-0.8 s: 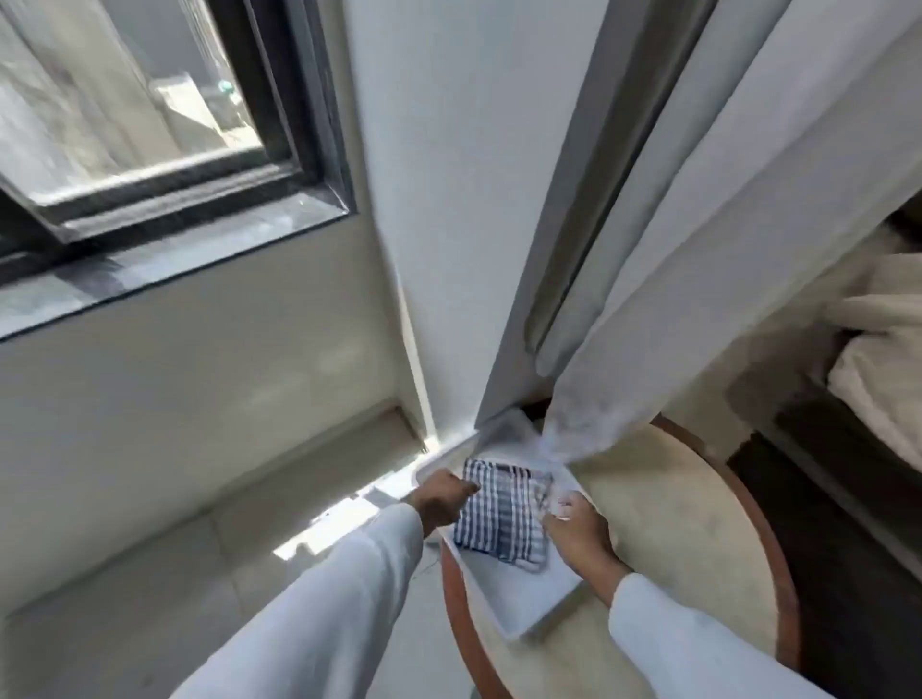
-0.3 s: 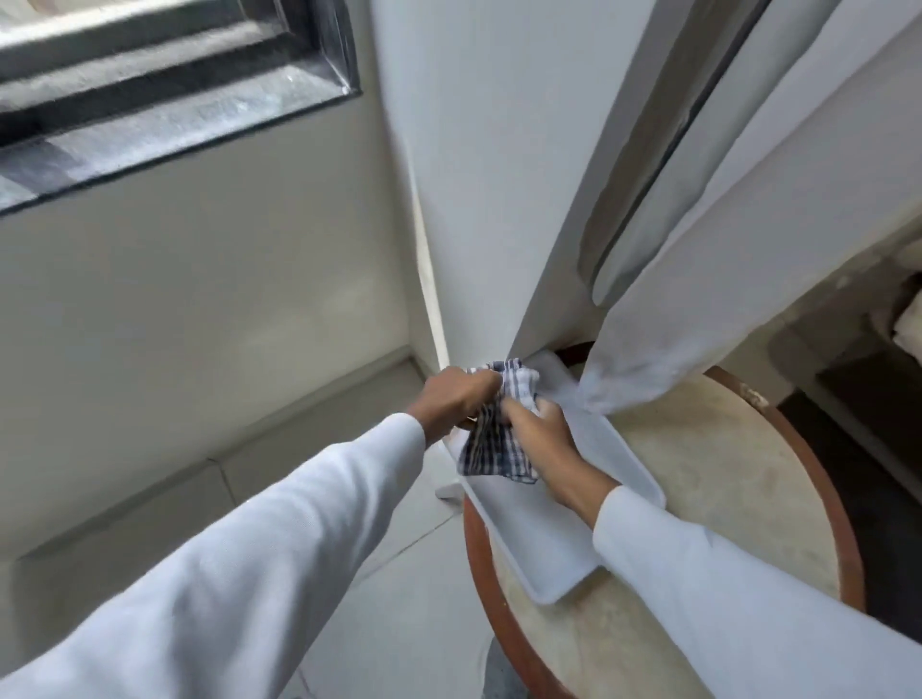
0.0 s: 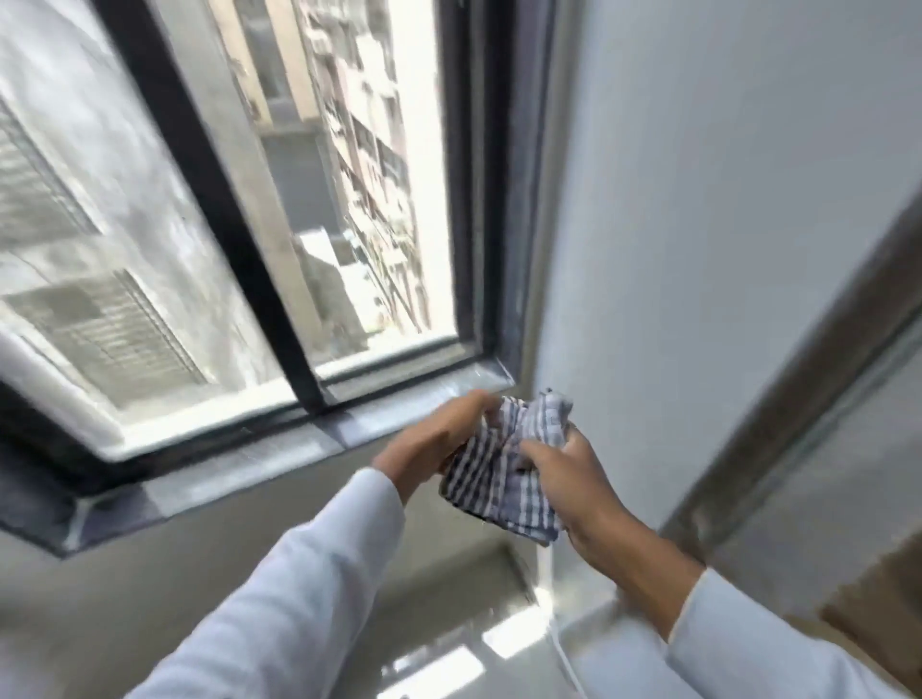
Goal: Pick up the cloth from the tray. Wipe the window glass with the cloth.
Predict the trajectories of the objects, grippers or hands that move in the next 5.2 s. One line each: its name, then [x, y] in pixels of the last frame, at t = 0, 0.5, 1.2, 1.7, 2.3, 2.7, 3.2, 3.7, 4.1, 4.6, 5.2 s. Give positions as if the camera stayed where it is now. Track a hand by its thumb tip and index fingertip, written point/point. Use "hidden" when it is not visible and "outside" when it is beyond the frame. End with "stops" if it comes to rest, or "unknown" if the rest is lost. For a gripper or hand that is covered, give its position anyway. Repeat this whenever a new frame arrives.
blue and white checked cloth: [506, 467] outside outside outside outside outside outside outside outside outside [246, 15]
left hand: [500, 418]/[504, 434] outside outside outside outside outside outside outside outside outside outside
right hand: [517, 450]/[511, 430] outside outside outside outside outside outside outside outside outside [192, 44]/[207, 91]

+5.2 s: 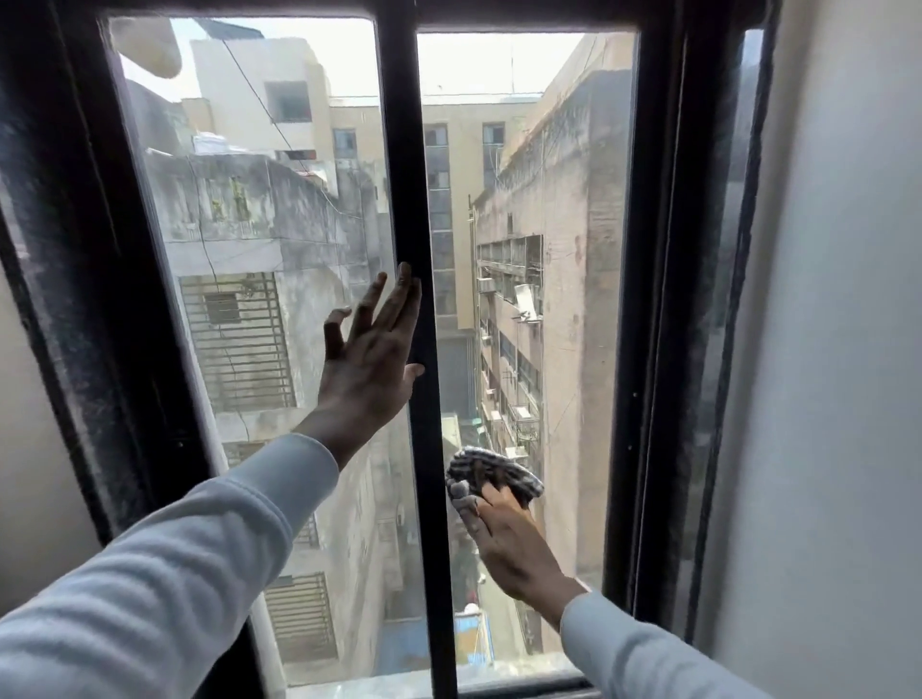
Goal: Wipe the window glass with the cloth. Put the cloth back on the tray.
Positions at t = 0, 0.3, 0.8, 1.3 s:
blue and white checked cloth: [493, 478] [487, 532] outside outside
left hand: [416, 365]/[409, 277] [472, 431]/[452, 409] outside outside
right hand: [461, 504]/[456, 508] [534, 485]/[489, 492] outside outside

